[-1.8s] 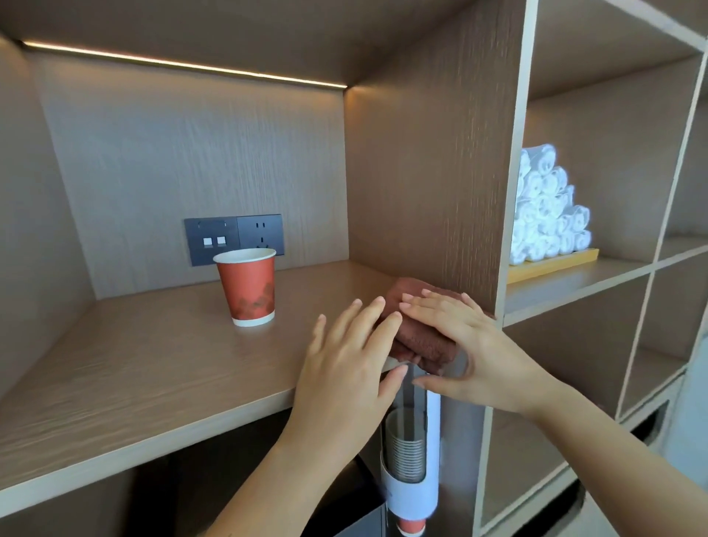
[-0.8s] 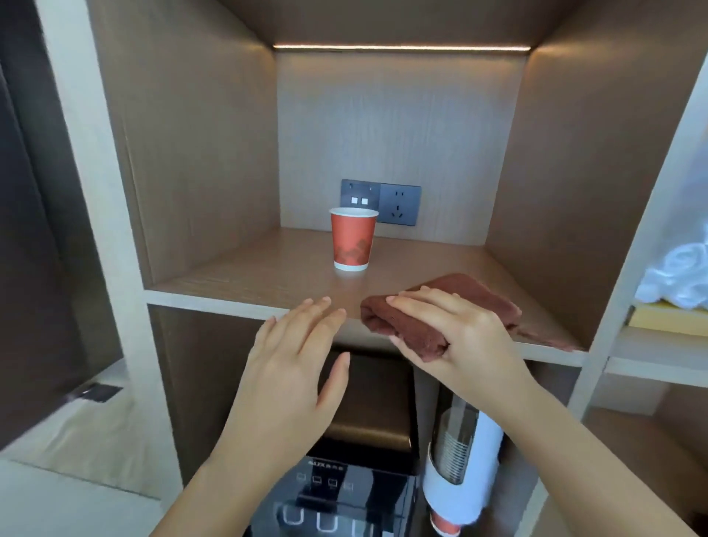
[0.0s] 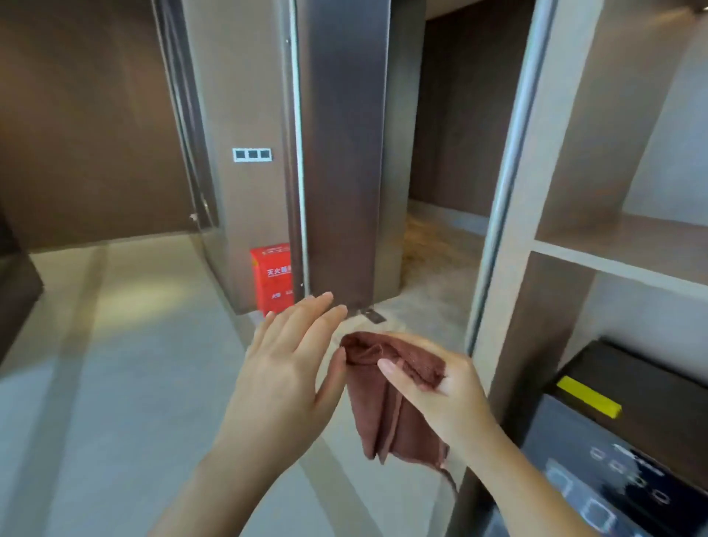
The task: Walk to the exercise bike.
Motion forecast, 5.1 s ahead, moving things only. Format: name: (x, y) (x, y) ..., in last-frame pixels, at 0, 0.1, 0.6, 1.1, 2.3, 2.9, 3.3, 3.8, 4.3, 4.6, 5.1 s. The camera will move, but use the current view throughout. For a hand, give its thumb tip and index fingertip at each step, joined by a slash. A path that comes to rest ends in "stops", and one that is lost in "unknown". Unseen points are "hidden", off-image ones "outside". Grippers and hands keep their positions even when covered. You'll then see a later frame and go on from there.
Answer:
brown cloth: (393, 393) (290, 410) outside outside hidden hidden hidden hidden hidden hidden hidden
left hand: (339, 346)/(341, 313) (232, 376)/(238, 340) outside outside unknown
right hand: (375, 366)/(370, 341) (288, 380)/(279, 354) outside outside unknown

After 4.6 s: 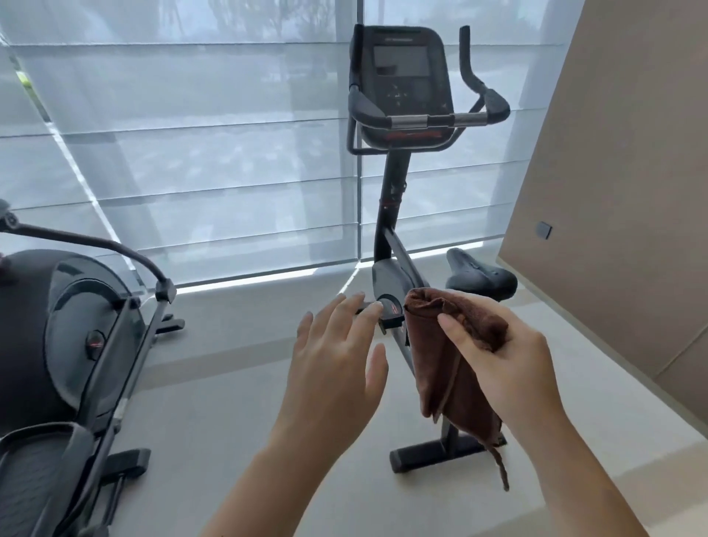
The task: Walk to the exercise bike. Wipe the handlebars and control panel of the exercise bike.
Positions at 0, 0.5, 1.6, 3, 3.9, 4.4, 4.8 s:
brown cloth: (451, 360) (344, 185) (415, 78) (409, 113) stops
left hand: (374, 349)/(376, 309) (321, 204)/(322, 183) (368, 116)/(370, 104) (380, 120)/(381, 117) stops
right hand: (439, 322)/(441, 294) (342, 170)/(344, 159) (418, 57)/(425, 55) (394, 105)/(398, 112) (391, 103)/(398, 118) (396, 107)/(401, 110) (396, 113)/(402, 113)

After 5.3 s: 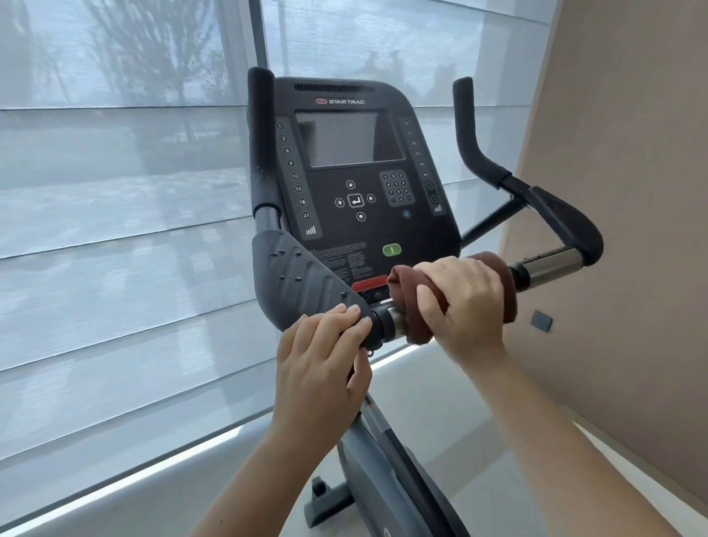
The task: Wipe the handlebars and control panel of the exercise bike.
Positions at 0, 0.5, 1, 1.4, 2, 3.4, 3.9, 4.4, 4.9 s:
brown cloth: (448, 296) (440, 294) (431, 295) (422, 296) (354, 308) (286, 246) (271, 242) (266, 237) (255, 239)
left hand: (359, 343)/(362, 322) (356, 345)/(361, 323) (351, 355)/(363, 326) (321, 346)/(334, 323) (274, 335)/(288, 307) (238, 291)/(257, 269) (260, 258)/(275, 226) (261, 245)/(288, 223) (264, 240)/(291, 218)
right hand: (421, 277)/(417, 277) (406, 270)/(401, 277) (369, 269)/(387, 288) (384, 274)/(392, 278) (308, 318)/(329, 268) (264, 239)/(271, 222) (250, 234)/(269, 218) (249, 230)/(262, 217) (238, 226)/(274, 219)

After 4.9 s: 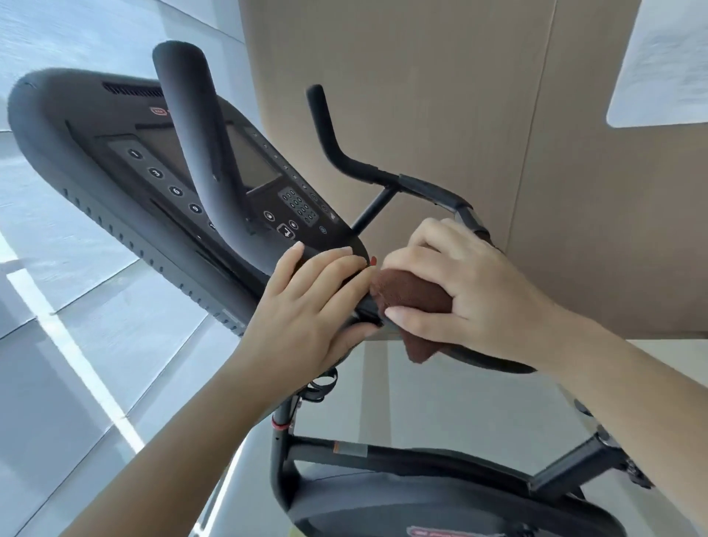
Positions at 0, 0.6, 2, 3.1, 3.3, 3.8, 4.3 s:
brown cloth: (415, 304) (453, 320) (427, 295) (513, 322) (534, 303) (519, 284) (562, 316)
left hand: (381, 307)/(366, 264) (372, 308)/(363, 268) (380, 305)/(366, 272) (504, 366)/(431, 308) (496, 364)/(427, 310) (496, 359)/(420, 310) (514, 351)/(426, 308)
right hand: (388, 301)/(383, 271) (392, 299)/(427, 280) (394, 280)/(405, 255) (500, 324)/(469, 299) (526, 300)/(496, 288) (504, 282)/(490, 273) (558, 305)/(531, 293)

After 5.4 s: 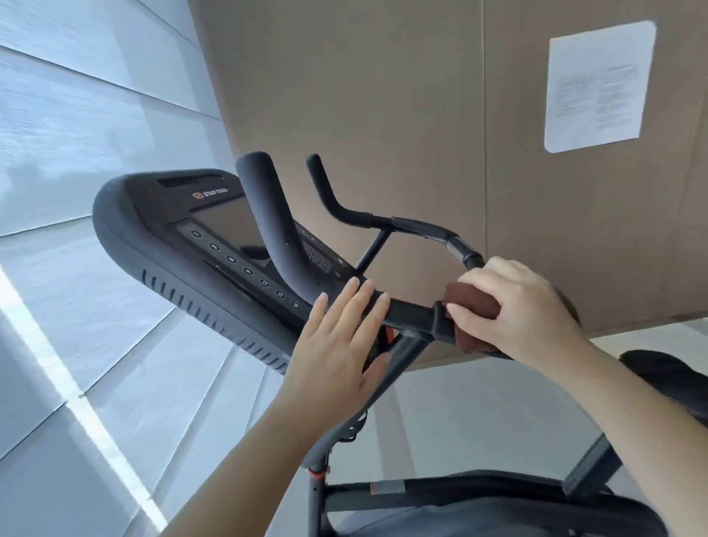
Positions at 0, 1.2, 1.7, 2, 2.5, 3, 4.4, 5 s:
brown cloth: (473, 313) (283, 237) (291, 246) (292, 267) (274, 259) (281, 283) (263, 226) (290, 265)
left hand: (385, 350)/(379, 297) (242, 244)/(240, 203) (254, 256)/(252, 212) (252, 268)/(255, 229) (227, 294)/(232, 274) (224, 282)/(228, 272) (217, 281)/(230, 264) (236, 257)/(240, 227)
right hand: (448, 302)/(456, 294) (258, 233)/(265, 207) (269, 247)/(269, 218) (267, 265)/(269, 237) (241, 254)/(264, 232) (259, 277)/(274, 256) (240, 221)/(258, 206) (272, 266)/(268, 243)

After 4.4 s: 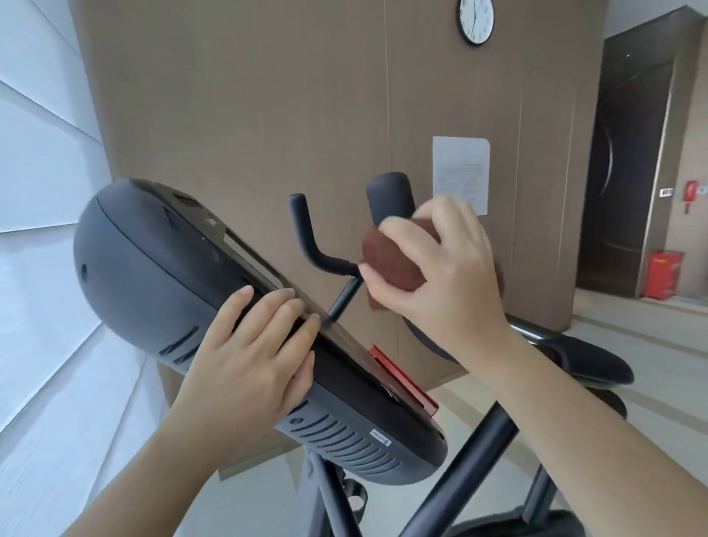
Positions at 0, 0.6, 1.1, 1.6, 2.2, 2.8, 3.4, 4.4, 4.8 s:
brown cloth: (404, 259) (458, 306) (456, 237) (456, 230) (484, 313) (437, 261) (441, 236) (456, 279) (553, 319)
left hand: (302, 337)/(300, 313) (373, 299)/(371, 261) (393, 281)/(385, 242) (397, 295)/(392, 253) (434, 305)/(388, 269) (461, 351)/(427, 297) (458, 342)/(434, 299) (456, 342)/(430, 304) (483, 359)/(451, 333)
right hand: (371, 253)/(389, 235) (433, 308)/(426, 280) (439, 240)/(446, 214) (447, 238)/(449, 205) (473, 329)/(468, 303) (424, 234)/(426, 222) (444, 220)/(435, 209) (458, 279)/(452, 256) (574, 326)/(548, 331)

